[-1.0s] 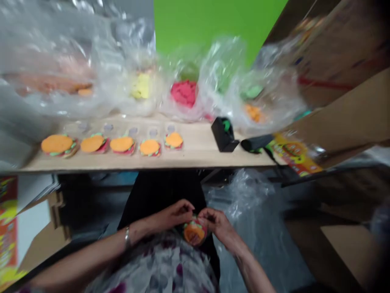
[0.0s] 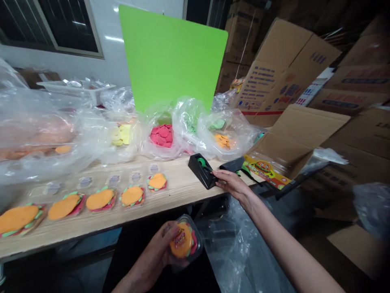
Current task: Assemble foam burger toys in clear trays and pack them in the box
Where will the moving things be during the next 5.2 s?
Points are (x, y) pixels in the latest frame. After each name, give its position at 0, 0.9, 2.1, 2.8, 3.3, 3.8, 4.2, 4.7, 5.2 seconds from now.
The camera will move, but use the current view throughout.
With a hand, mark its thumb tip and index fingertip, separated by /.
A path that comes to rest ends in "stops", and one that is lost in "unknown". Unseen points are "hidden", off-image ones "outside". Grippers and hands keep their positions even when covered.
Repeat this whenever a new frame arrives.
foam burger in clear tray: (183, 241) (194, 216) (198, 222) (256, 170) (255, 157) hidden hidden hidden hidden
foam burger in clear tray: (157, 182) (157, 182) (157, 182) (157, 182) (157, 182) (157, 182) (157, 182) (162, 191) (173, 231)
left hand: (179, 224)/(184, 228) (186, 202)/(195, 204) (192, 207)/(201, 216) (225, 190)/(224, 190) (210, 219)/(209, 221) (207, 230)/(206, 228) (161, 238)/(163, 232) (148, 220)/(164, 222) (155, 218)/(173, 215)
right hand: (214, 173)/(213, 171) (213, 215)/(215, 223) (204, 235)/(196, 238) (265, 169)/(264, 156) (253, 157)/(259, 155) (255, 156)/(261, 157) (173, 182)/(174, 179) (170, 192)/(174, 183) (191, 226)/(196, 213)

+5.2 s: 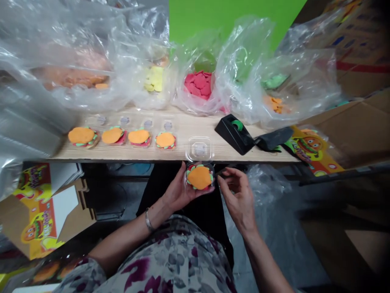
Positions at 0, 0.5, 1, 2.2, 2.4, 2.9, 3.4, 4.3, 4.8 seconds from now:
foam burger in clear tray: (199, 177) (206, 177) (212, 180) (208, 176) (208, 175) (208, 173) (211, 181) (210, 180) (209, 177)
left hand: (184, 163)/(202, 165) (192, 163)/(208, 165) (197, 163)/(215, 169) (195, 158)/(213, 163) (195, 157)/(213, 163) (195, 155)/(213, 162) (201, 159)/(218, 170) (201, 160)/(220, 171) (195, 157)/(217, 166)
right hand: (219, 177)/(226, 169) (221, 178)/(223, 170) (217, 176)/(216, 166) (219, 168)/(214, 165) (218, 166)/(213, 164) (219, 177)/(222, 168) (212, 178)/(212, 172) (239, 155)/(247, 145) (223, 183)/(227, 165)

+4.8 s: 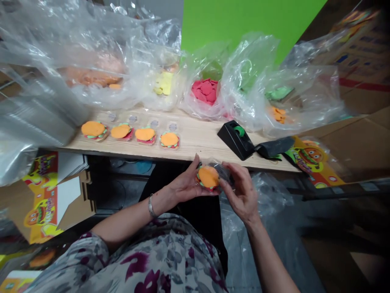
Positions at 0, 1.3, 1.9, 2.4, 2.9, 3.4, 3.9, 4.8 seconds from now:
foam burger in clear tray: (208, 177) (206, 218) (206, 228) (201, 216) (204, 228) (201, 222) (206, 234) (203, 201)
left hand: (196, 157)/(217, 167) (202, 212)/(200, 208) (204, 219)/(202, 217) (204, 207)/(201, 203) (205, 218)/(201, 218) (198, 210)/(197, 209) (204, 223)/(201, 223) (205, 193)/(209, 188)
right hand: (221, 183)/(227, 166) (213, 212)/(216, 211) (214, 222)/(216, 224) (207, 206)/(207, 209) (206, 218)/(207, 223) (206, 213)/(206, 209) (206, 223)/(206, 227) (218, 186)/(215, 190)

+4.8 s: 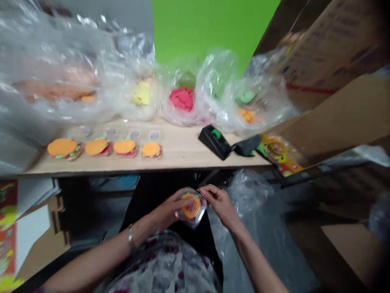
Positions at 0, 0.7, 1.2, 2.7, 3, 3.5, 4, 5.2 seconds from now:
foam burger in clear tray: (191, 207) (183, 175) (191, 171) (199, 172) (198, 175) (206, 168) (229, 175) hidden
left hand: (192, 198)/(196, 192) (176, 164)/(189, 167) (186, 160)/(199, 162) (196, 162)/(207, 165) (195, 166)/(204, 170) (205, 159)/(214, 162) (237, 166)/(224, 158) (200, 182)/(201, 180)
right hand: (203, 189)/(201, 193) (230, 142)/(230, 143) (232, 150)/(233, 153) (211, 177)/(214, 173) (213, 180)/(203, 180) (224, 182)/(219, 179) (237, 178)/(231, 154) (292, 143)/(299, 142)

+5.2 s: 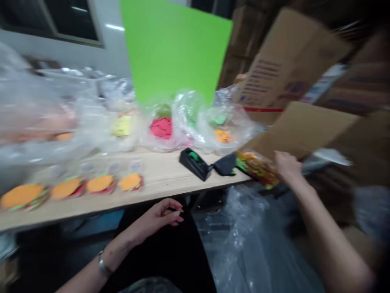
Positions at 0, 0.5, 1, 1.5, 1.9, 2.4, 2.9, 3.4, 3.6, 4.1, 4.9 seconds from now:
foam burger in clear tray: (131, 183) (131, 183) (138, 211) (145, 227) (149, 222) (151, 217) (149, 217) (149, 217) (151, 220) (152, 219) (150, 214)
left hand: (178, 213)/(181, 210) (125, 229)/(132, 223) (115, 211)/(141, 208) (132, 212)/(153, 212) (135, 207)/(156, 208) (139, 203)/(156, 209) (133, 201)/(152, 202) (134, 202)/(152, 204) (137, 203)/(155, 206) (140, 202)/(157, 208) (134, 201)/(155, 201)
right hand: (258, 159)/(263, 157) (136, 180)/(142, 176) (142, 204)/(149, 197) (157, 214)/(145, 201) (159, 213)/(148, 197) (147, 225)/(130, 219) (158, 211)/(150, 195) (151, 210)/(146, 205) (148, 213)/(146, 210) (150, 207)/(152, 205) (160, 222)/(156, 201)

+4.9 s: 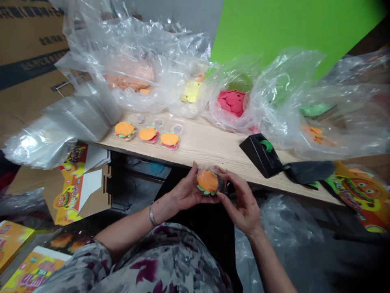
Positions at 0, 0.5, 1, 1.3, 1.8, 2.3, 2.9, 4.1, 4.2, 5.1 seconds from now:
foam burger in clear tray: (208, 182) (214, 193) (215, 236) (216, 241) (218, 255) (220, 240) (218, 242) (218, 242) (218, 241) (214, 246)
left hand: (196, 164)/(216, 173) (221, 197)/(225, 190) (214, 241)/(208, 221) (212, 228)/(208, 231) (217, 239)/(213, 239) (217, 229)/(211, 226) (218, 233)/(216, 225) (223, 237)/(217, 231) (219, 232)/(213, 227) (215, 234)/(210, 235)
right hand: (222, 194)/(227, 176) (229, 211)/(228, 197) (226, 231)/(226, 231) (226, 235)/(226, 237) (226, 250)/(226, 251) (234, 243)/(234, 245) (226, 238)/(227, 237) (225, 238)/(227, 237) (225, 237)/(227, 238) (223, 240)/(223, 245)

